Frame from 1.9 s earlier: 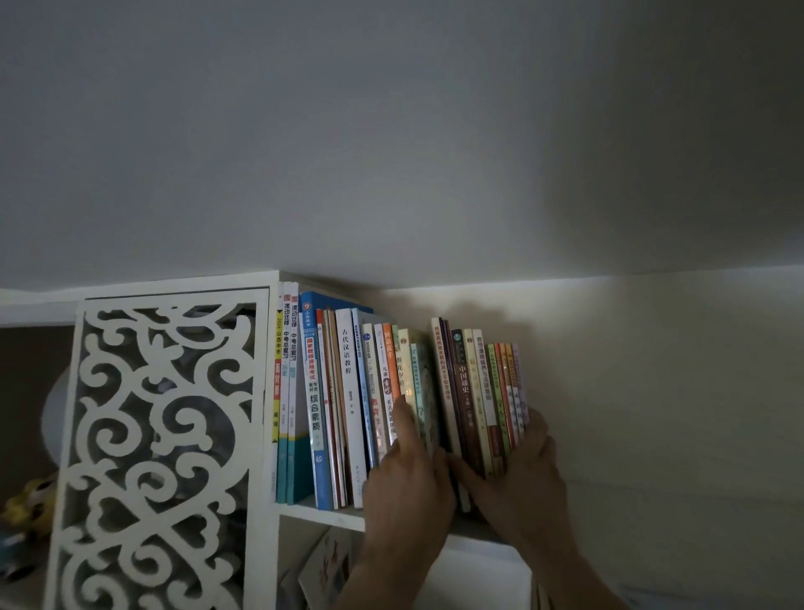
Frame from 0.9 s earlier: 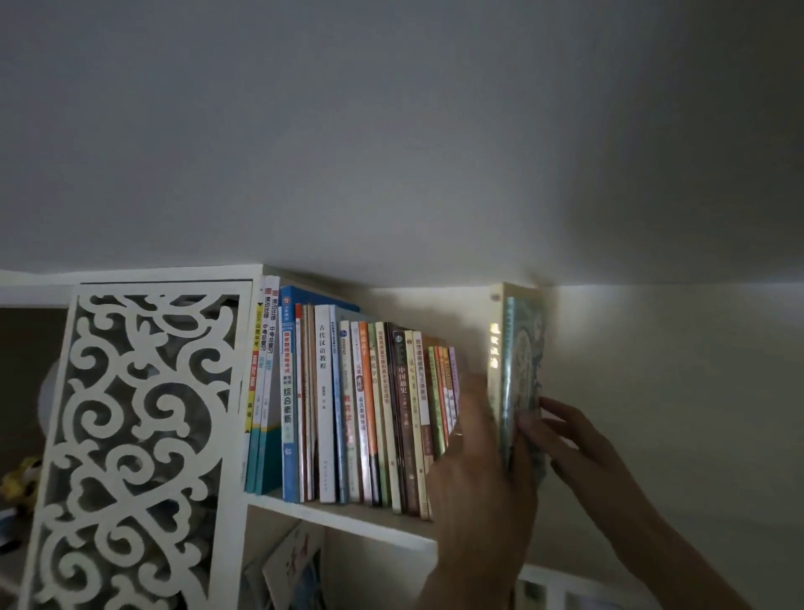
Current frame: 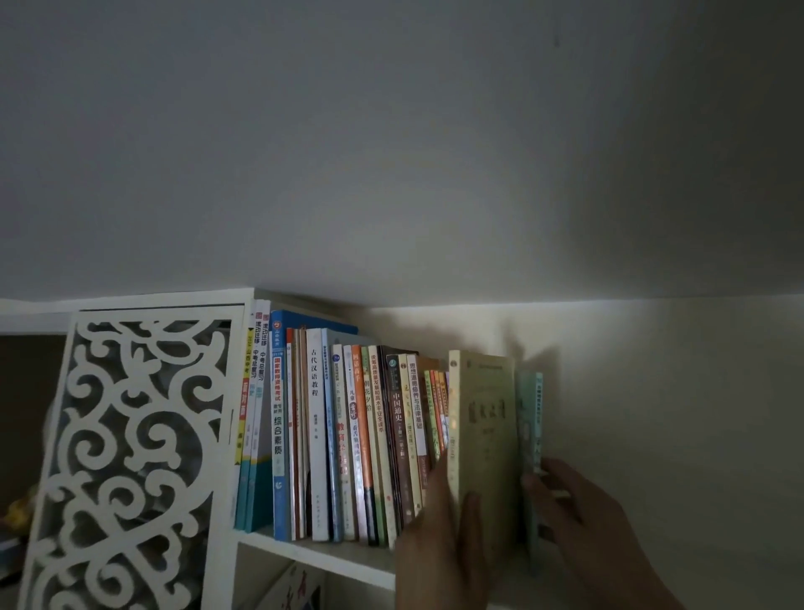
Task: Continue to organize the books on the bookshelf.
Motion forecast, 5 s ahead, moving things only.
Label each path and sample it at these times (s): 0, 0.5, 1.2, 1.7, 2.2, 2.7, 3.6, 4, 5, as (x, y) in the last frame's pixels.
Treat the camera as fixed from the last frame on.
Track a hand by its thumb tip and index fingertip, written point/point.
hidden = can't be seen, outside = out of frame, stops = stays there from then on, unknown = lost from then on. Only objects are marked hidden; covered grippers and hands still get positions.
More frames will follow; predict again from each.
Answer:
teal illustrated children's book: (531, 453) (475, 457) (510, 414) (596, 421) (485, 411) (473, 412) (475, 424) stops
cream textbook with red title: (482, 453) (326, 492) (354, 477) (451, 438) (422, 409) (427, 443) stops
bunch of thin colourful books: (436, 415) (436, 415) (489, 446) (571, 470) (443, 450) (433, 436) (457, 442) stops
white book with red deer: hidden hidden (465, 434) (528, 463) (443, 438) hidden hidden hidden hidden
left hand: (471, 497)/(463, 433) (323, 513)/(308, 458) (364, 531)/(345, 469) (470, 486)/(439, 435) (452, 508)/(425, 421) (390, 492)/(381, 424) (306, 507)/(303, 441) (305, 525)/(299, 455) outside/(333, 550)
right hand: (525, 483)/(527, 468) (429, 489)/(467, 441) (464, 466)/(529, 412) (518, 474)/(583, 451) (432, 455)/(484, 420) (375, 482)/(475, 427) (367, 526)/(484, 447) (364, 522)/(488, 451) outside/(446, 580)

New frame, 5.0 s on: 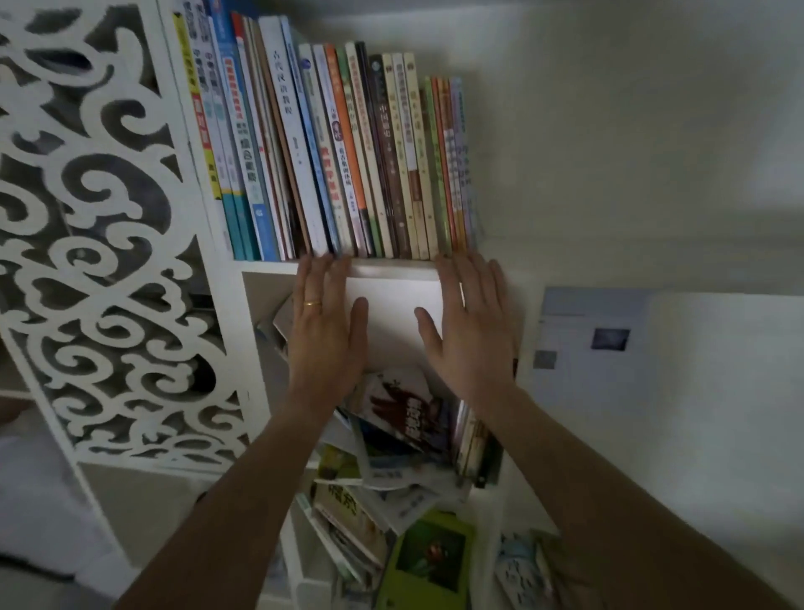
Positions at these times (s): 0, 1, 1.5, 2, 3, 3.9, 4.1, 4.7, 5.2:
green psychology textbook bunched with a white-spined book: (484, 447) (475, 380) (389, 424) (485, 234) (552, 148) (532, 146) (534, 148) (547, 147) (564, 141)
thin beige book with brown trim: hidden (429, 357) hidden hidden (506, 142) (483, 114) (473, 106) (478, 118) (515, 113)
thin yellow book: hidden hidden hidden hidden (521, 157) (494, 124) (495, 135) (505, 128) (535, 117)
left hand: (357, 297)/(342, 258) (478, 389)/(443, 362) (357, 446)/(328, 415) (432, 226)/(383, 192) (498, 177)/(493, 135) (503, 182)/(500, 124) (490, 187)/(486, 128) (506, 190)/(492, 147) (532, 152)/(525, 121)
right hand: (424, 304)/(445, 262) (507, 438)/(528, 397) (452, 412)/(475, 361) (551, 218)/(523, 205) (499, 183)/(518, 150) (512, 189)/(504, 180) (506, 193)/(502, 183) (513, 193)/(506, 191) (509, 205)/(523, 200)

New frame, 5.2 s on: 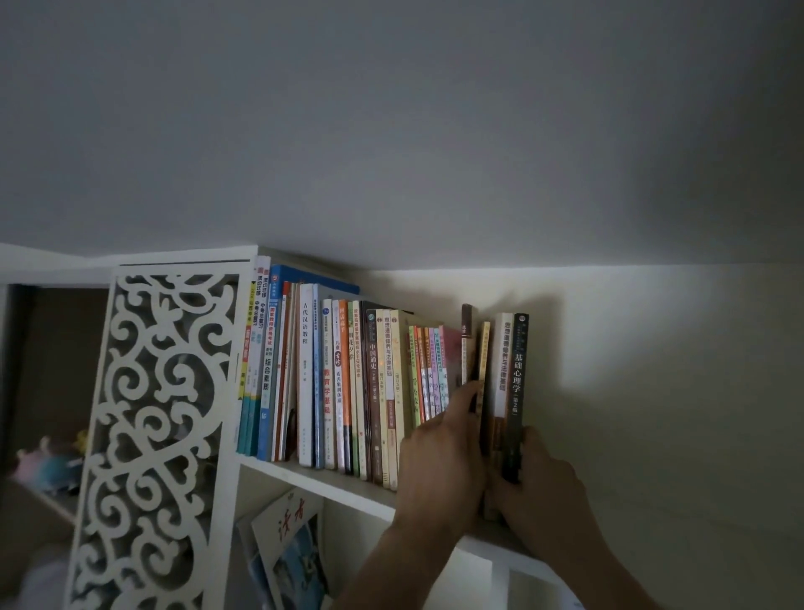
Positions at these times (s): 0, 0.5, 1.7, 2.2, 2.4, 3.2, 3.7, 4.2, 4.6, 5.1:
teal illustrated children's book: (438, 371) (438, 371) (438, 371) (438, 371) (438, 371) (438, 371) (438, 371) (438, 371) (438, 371) (434, 396)
bunch of thin colourful books: (425, 377) (425, 377) (425, 377) (425, 377) (425, 377) (425, 377) (425, 377) (425, 377) (425, 377) (415, 403)
green psychology textbook bunched with a white-spined book: (515, 402) (494, 409) (459, 405) (468, 406) (482, 402) (484, 407) (491, 386) (462, 382) (287, 353) (239, 364)
thin beige book with brown trim: (466, 371) (411, 396) (519, 425) (553, 385) (522, 398) (495, 401) (503, 385) (471, 382) (331, 377) (301, 384)
thin yellow book: (484, 377) (441, 366) (441, 366) (441, 366) (441, 366) (441, 366) (441, 366) (441, 366) (453, 397) (453, 394)
left hand: (476, 410)/(483, 376) (437, 425)/(387, 376) (483, 492)/(484, 416) (493, 445)/(453, 387) (501, 450)/(464, 389) (508, 495)/(468, 400) (508, 440)/(475, 401) (478, 426)/(438, 398) (318, 420)/(278, 409) (275, 413)/(238, 416)
right hand: (477, 453)/(498, 448) (465, 446)/(488, 431) (492, 394)/(505, 417) (589, 444)/(597, 407) (523, 443)/(525, 412) (493, 490)/(480, 424) (516, 443)/(506, 403) (494, 427)/(487, 408) (414, 429)/(462, 384) (406, 453)/(470, 376)

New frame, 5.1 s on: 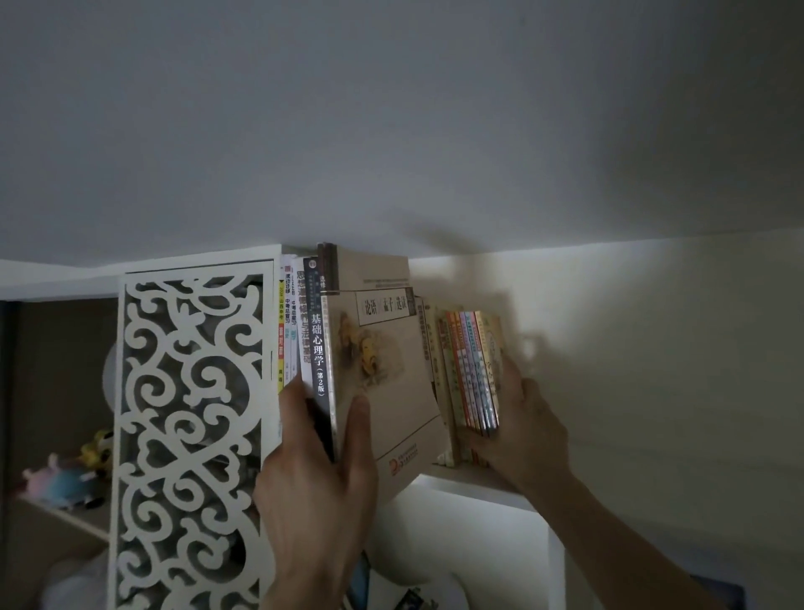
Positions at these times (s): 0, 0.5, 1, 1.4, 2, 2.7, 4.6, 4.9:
teal illustrated children's book: (484, 374) (560, 349) (639, 348) (565, 353) (517, 391) (520, 348) stops
bunch of thin colourful books: (471, 381) (538, 373) (597, 384) (511, 368) (445, 372) (426, 347) stops
green psychology textbook bunched with a white-spined book: (315, 358) (356, 362) (461, 365) (464, 362) (441, 363) (428, 357) stops
thin beige book with brown trim: (381, 371) (418, 380) (487, 377) (481, 363) (459, 366) (459, 368) hidden hidden
thin yellow book: (496, 371) (572, 345) (653, 346) (578, 349) (529, 392) (527, 346) stops
white book with red deer: hidden (505, 374) (560, 392) (509, 368) (477, 387) (475, 387) hidden hidden
left hand: (362, 399)/(329, 405) (402, 407)/(368, 405) (489, 392)/(466, 385) (507, 450)/(471, 383) (476, 450)/(464, 374) (466, 356)/(456, 284) unknown
right hand: (453, 429)/(504, 353) (507, 388)/(569, 369) (556, 396)/(637, 389) (489, 388)/(561, 372) (473, 406)/(507, 370) (476, 467)/(519, 389) unknown

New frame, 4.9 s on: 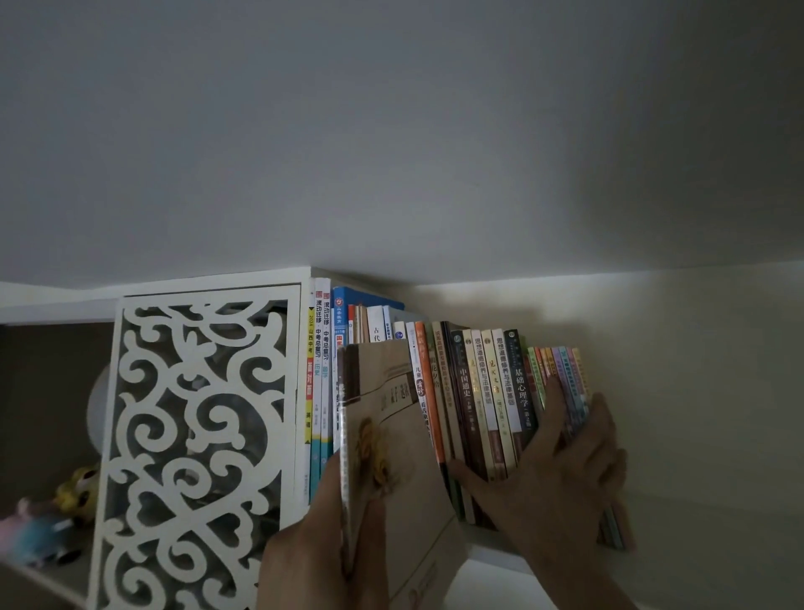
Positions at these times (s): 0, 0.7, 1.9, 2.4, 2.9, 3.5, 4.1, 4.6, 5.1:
teal illustrated children's book: (575, 384) (609, 386) (591, 431) stops
cream textbook with red title: (500, 405) (533, 405) (518, 416) stops
bunch of thin colourful books: (558, 396) (591, 405) (577, 433) stops
green psychology textbook bunched with a white-spined book: (521, 402) (561, 406) (533, 420) stops
thin beige book with brown trim: hidden (438, 417) (458, 402) stops
thin yellow book: (584, 381) (618, 384) (604, 432) stops
peach illustrated children's book: hidden hidden (437, 377) (350, 438) (565, 430) (623, 436) (614, 440) (613, 437) (605, 420)

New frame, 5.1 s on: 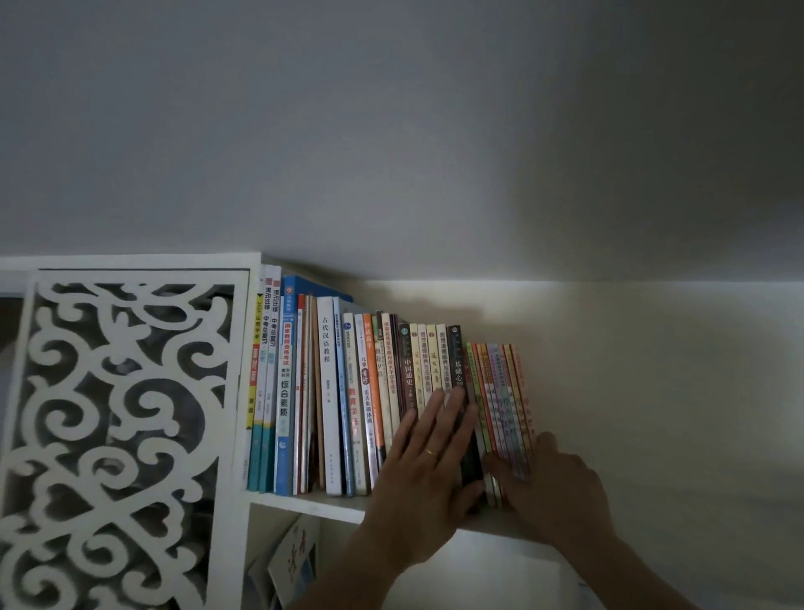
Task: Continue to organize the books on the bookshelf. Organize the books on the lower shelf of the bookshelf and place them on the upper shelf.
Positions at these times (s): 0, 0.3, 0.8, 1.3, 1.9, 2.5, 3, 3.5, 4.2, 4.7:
teal illustrated children's book: (507, 409) (507, 409) (507, 409) (549, 399) (505, 404) (498, 421) stops
bunch of thin colourful books: (495, 413) (495, 413) (495, 413) (540, 410) (508, 411) (485, 414) stops
thin yellow book: (516, 406) (516, 406) (516, 406) (559, 397) (518, 398) (507, 421) stops
peach illustrated children's book: (524, 406) (524, 406) (524, 406) (565, 397) (527, 398) (515, 422) stops
white book with red deer: hidden hidden hidden (488, 452) (473, 387) (575, 429) (524, 430) (516, 419) (508, 437) (508, 437)
left hand: (484, 475)/(469, 407) (474, 479)/(460, 416) (459, 522)/(445, 459) (485, 404)/(459, 351) (466, 363)/(440, 322) (586, 395)/(542, 333) (422, 523)/(426, 474) (417, 540)/(420, 517) (392, 531)/(400, 511) outside
right hand: (487, 448)/(532, 457) (485, 471)/(530, 474) (478, 452)/(531, 443) (502, 452)/(553, 450) (486, 462)/(524, 420) (557, 476)/(561, 436) (518, 467)/(513, 431) (508, 482)/(532, 450) (449, 568)/(471, 535) outside

